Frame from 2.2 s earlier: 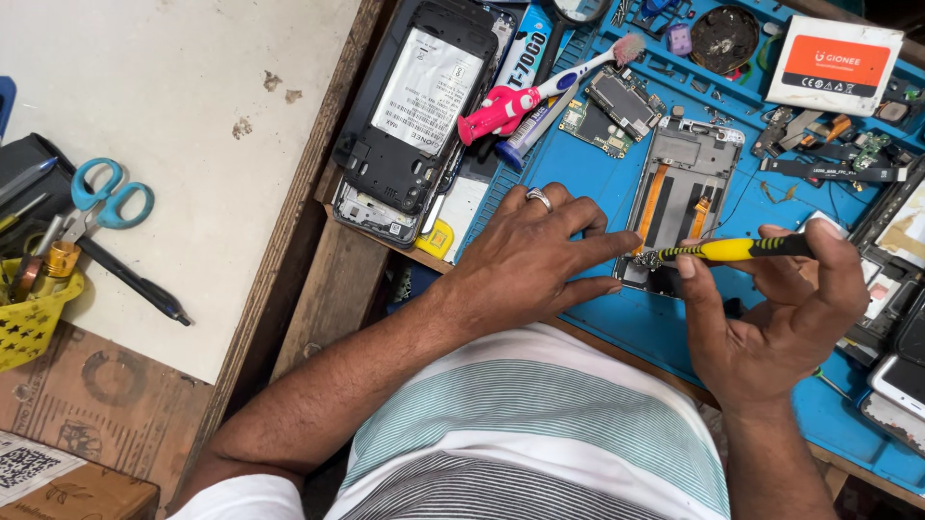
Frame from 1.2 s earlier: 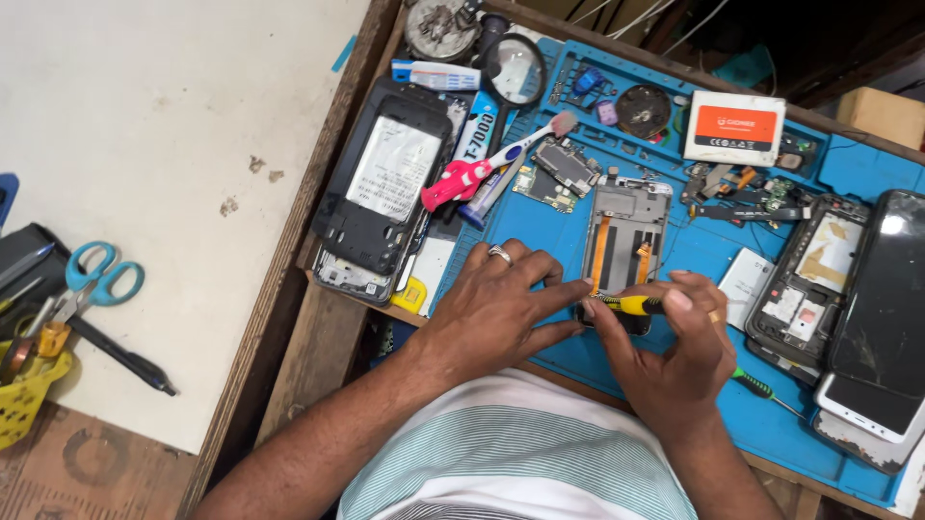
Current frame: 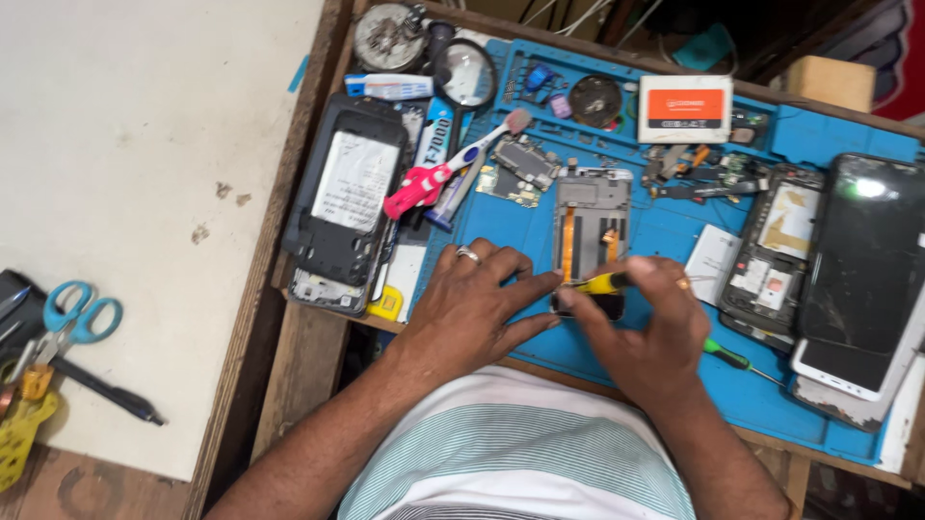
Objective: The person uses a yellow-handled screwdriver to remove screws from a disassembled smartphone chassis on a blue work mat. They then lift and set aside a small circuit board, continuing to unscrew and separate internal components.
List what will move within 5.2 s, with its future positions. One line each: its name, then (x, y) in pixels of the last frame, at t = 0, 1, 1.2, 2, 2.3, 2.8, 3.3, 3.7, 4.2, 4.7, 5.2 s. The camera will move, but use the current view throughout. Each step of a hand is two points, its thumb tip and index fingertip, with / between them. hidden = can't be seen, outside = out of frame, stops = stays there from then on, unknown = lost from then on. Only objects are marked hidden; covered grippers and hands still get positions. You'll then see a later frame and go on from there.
yellow and black screwdriver: (601, 285) (597, 271) (589, 274) (604, 260) (604, 263) (602, 262) (603, 264) (600, 262) (588, 273) (595, 266) (580, 268)
left hand: (552, 327)/(555, 282) (545, 322)/(550, 276) (544, 320)/(547, 276) (542, 320)/(547, 268) (541, 322)/(545, 267) (541, 322)/(544, 269) (543, 320)/(543, 269) (539, 324)/(540, 272) (539, 325)/(540, 275) (540, 327)/(541, 273) (537, 321)/(540, 267)
right hand: (568, 288)/(632, 259) (569, 282)/(625, 244) (563, 281)/(615, 246) (580, 282)/(636, 228) (573, 280)/(640, 233) (574, 282)/(642, 233) (565, 286)/(642, 234) (565, 284)/(641, 226) (562, 291)/(613, 238) (560, 292)/(632, 237) (557, 279)/(611, 237)

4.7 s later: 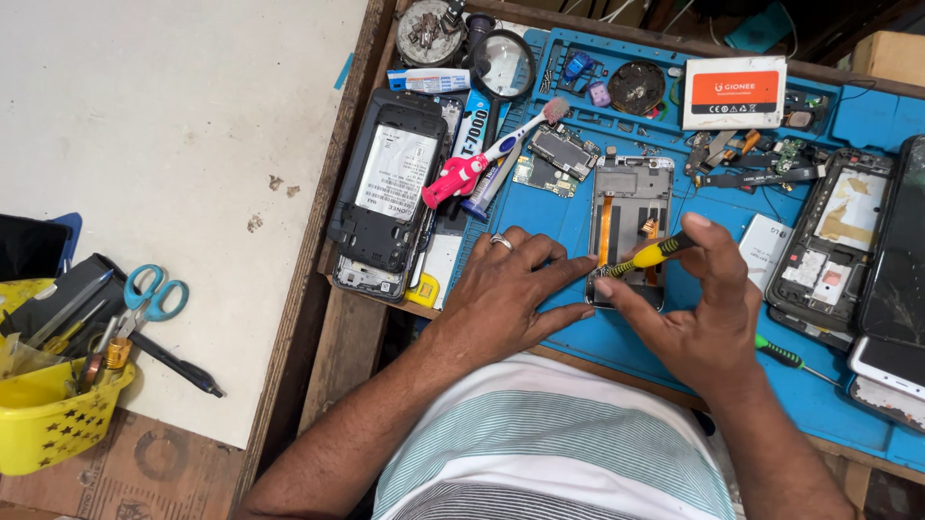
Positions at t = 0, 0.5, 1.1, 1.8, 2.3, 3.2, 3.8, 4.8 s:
yellow and black screwdriver: (649, 256) (632, 258) (626, 256) (639, 245) (640, 256) (679, 246) (710, 245) (653, 285)
small dark circuit board: (597, 285) (597, 285) (597, 285) (597, 285) (597, 285) (611, 276) (643, 274) (598, 296)
left hand: (589, 320)/(590, 266) (586, 313)/(589, 259) (586, 309)/(589, 255) (585, 314)/(588, 260) (583, 319)/(588, 265) (584, 306)/(570, 293) (583, 320)/(568, 294) (587, 316)/(594, 283)
right hand: (611, 284)/(689, 224) (607, 272)/(666, 225) (605, 276)/(649, 231) (613, 279)/(675, 206) (614, 281)/(679, 219) (637, 265)/(735, 202) (665, 262)/(765, 209) (625, 292)/(693, 253)

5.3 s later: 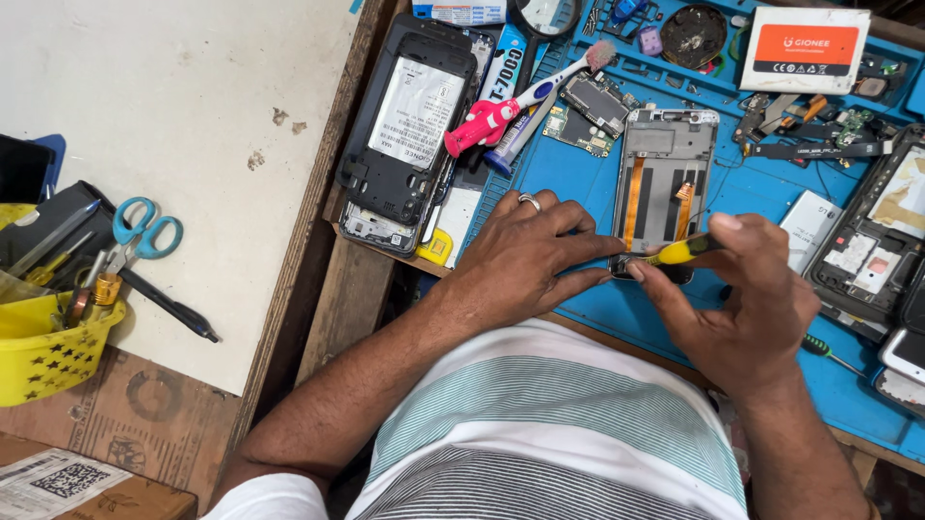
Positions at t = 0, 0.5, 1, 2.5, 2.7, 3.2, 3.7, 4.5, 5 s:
yellow and black screwdriver: (676, 253) (682, 251) (686, 249) (666, 266) (691, 250) (706, 247) (701, 250) (699, 253) (671, 272)
grey smartphone chassis with orange flex cables: (663, 196) (671, 197) (674, 201) (684, 209) stops
left hand: (604, 287)/(613, 253) (604, 286)/(616, 249) (603, 287)/(618, 248) (597, 269)/(627, 253) (597, 271)/(626, 253) (601, 280)/(625, 253) stops
right hand: (644, 270)/(727, 224) (641, 261)/(738, 217) (644, 262)/(743, 216) (643, 275)/(711, 232) (657, 270)/(748, 216) (677, 265)/(774, 215) (675, 265)/(768, 220) (675, 270)/(766, 226) (640, 284)/(710, 257)

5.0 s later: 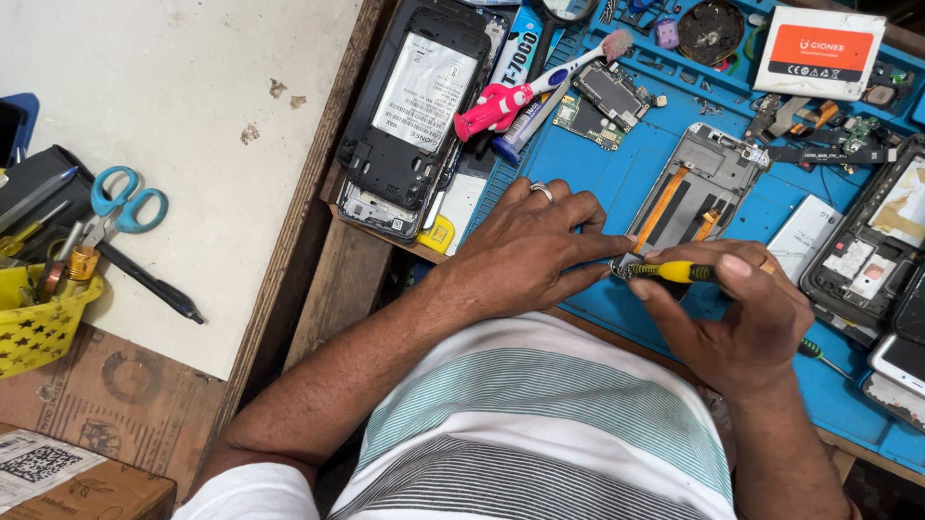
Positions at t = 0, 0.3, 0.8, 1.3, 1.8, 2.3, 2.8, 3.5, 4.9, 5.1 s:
yellow and black screwdriver: (675, 272) (666, 264) (680, 258) (690, 252) (692, 256) (647, 279) (646, 283) (647, 261) (680, 261) (679, 258)
grey smartphone chassis with orange flex cables: (691, 209) (691, 208) (692, 208) (691, 207) (692, 209) (655, 205) (658, 202) (657, 196) (663, 204) (664, 203)
right hand: (640, 283)/(718, 259) (631, 268)/(700, 237) (647, 269)/(729, 230) (659, 264)/(749, 226) (649, 278)/(744, 243) (622, 286)/(673, 268) (614, 284)/(670, 273) (620, 255)/(685, 237) (633, 281)/(732, 229) (641, 276)/(724, 224)

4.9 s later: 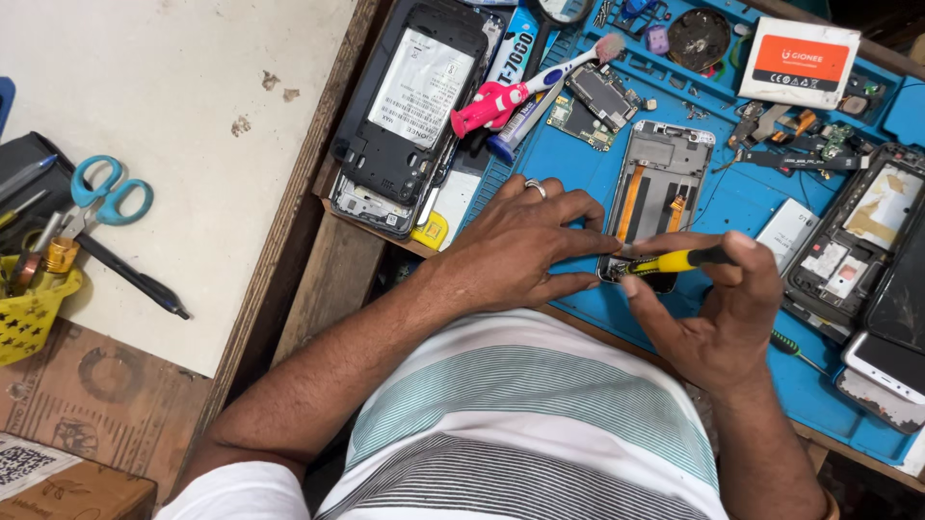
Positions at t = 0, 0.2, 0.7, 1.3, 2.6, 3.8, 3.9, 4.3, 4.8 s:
yellow and black screwdriver: (673, 261) (673, 258) (679, 252) (679, 253) (686, 251) (675, 259) (675, 256) (678, 257) (694, 247)
right hand: (627, 281)/(725, 230) (634, 276)/(717, 225) (643, 276)/(730, 217) (632, 275)/(731, 223) (643, 272)/(741, 215) (627, 279)/(730, 230) (630, 276)/(731, 224) (636, 276)/(736, 225) (651, 270)/(759, 212)

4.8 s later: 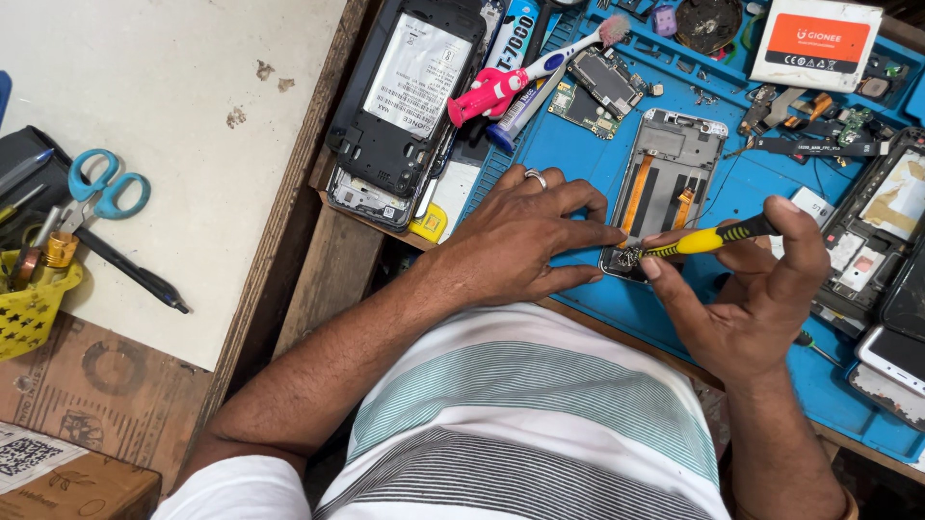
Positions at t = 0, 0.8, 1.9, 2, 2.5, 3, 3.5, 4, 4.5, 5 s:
yellow and black screwdriver: (701, 241) (684, 248) (674, 252) (672, 259) (681, 250) (685, 246) (711, 243) (697, 239) stops
right hand: (656, 264)/(769, 205) (641, 271)/(737, 215) (634, 266)/(721, 218) (639, 271)/(713, 229) (634, 265)/(739, 208) (640, 270)/(731, 213) (655, 262)/(779, 204) (648, 262)/(762, 199) stops

